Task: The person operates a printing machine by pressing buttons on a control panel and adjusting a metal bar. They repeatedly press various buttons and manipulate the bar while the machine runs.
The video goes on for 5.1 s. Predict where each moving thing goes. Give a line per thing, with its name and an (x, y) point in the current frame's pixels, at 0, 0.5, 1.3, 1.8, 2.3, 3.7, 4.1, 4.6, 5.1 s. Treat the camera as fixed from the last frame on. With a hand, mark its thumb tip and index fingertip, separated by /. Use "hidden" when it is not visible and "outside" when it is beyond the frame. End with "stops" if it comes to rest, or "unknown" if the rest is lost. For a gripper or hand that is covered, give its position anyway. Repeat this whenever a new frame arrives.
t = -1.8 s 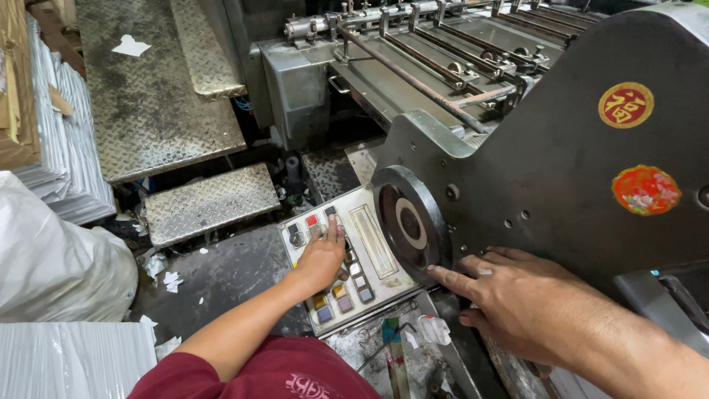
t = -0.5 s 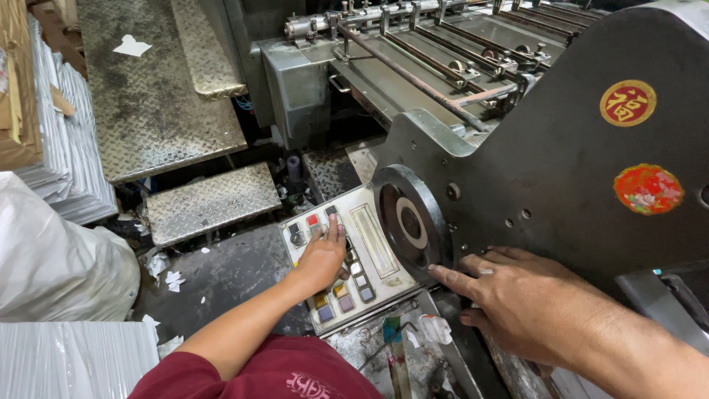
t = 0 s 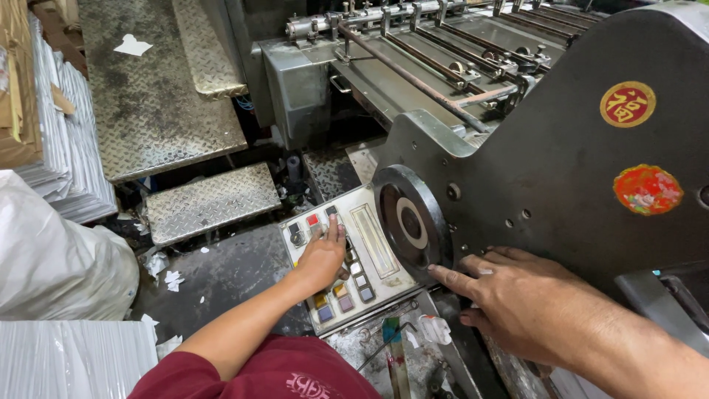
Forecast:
left hand: (342, 276)/(337, 227) (342, 275)/(337, 227) (341, 274)/(338, 227) (343, 276)/(338, 227) (343, 277)/(337, 227) (340, 277)/(334, 231) (332, 211)/(322, 206) (327, 211)/(324, 212) (328, 211)/(325, 215)

